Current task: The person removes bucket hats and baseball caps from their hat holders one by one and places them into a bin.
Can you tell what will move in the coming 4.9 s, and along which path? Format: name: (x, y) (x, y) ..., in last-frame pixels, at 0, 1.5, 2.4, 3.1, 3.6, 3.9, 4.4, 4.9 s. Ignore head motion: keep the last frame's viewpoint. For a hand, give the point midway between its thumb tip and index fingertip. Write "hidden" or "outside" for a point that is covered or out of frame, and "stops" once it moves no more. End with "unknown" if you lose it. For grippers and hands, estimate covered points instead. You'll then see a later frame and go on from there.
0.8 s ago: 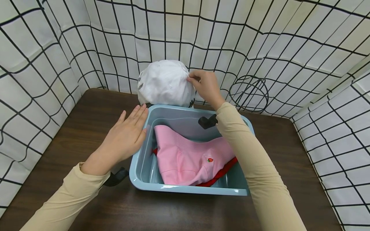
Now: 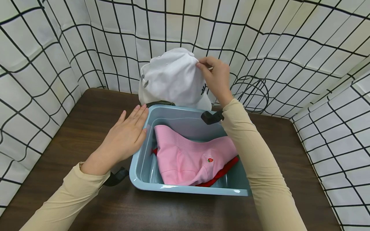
white baseball cap with black NY logo: (175, 78) (180, 81) (187, 80) (192, 82) (195, 87) (202, 90) (207, 97) (208, 110)
right hand: (190, 65) (184, 73) (189, 69) (191, 73) (198, 91) (207, 93) (208, 103) (204, 120)

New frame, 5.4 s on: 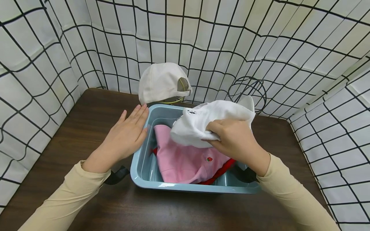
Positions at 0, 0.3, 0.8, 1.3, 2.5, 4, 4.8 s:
white baseball cap with black NY logo: (209, 122) (212, 127) (201, 156) (203, 156) (188, 158) stops
right hand: (200, 137) (203, 145) (199, 160) (205, 156) (165, 147) (157, 152) (172, 144)

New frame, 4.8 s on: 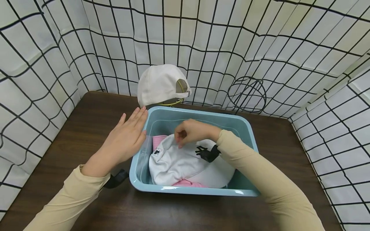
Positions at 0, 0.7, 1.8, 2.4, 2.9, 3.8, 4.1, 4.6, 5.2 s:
right hand: (172, 146) (186, 158) (177, 109) (175, 76) (167, 64) (152, 67) (152, 69) (149, 71) (147, 70)

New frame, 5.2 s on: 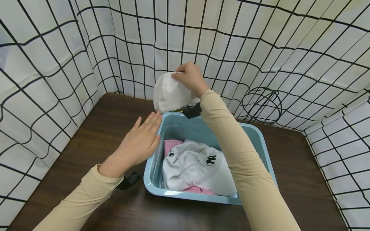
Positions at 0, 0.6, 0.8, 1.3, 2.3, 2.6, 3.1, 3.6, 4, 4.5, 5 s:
cream Colorado baseball cap: (175, 92) (174, 88) (174, 86) (174, 75) (196, 63) (197, 66) (197, 73) (207, 72) (212, 81) (219, 89) (224, 102)
right hand: (166, 76) (169, 69) (172, 64) (179, 52) (212, 45) (207, 47) (200, 59) (214, 56) (224, 68) (235, 77) (242, 94)

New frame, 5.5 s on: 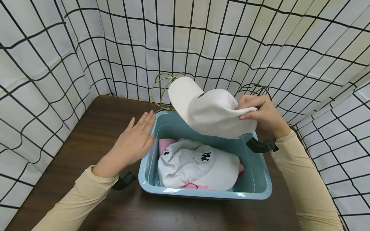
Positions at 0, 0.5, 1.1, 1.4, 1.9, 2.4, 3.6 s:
cream Colorado baseball cap: (211, 112) (204, 124) (196, 159) (196, 162) (199, 161) stops
right hand: (229, 116) (225, 149) (223, 178) (216, 174) (219, 162) (206, 141) (200, 153)

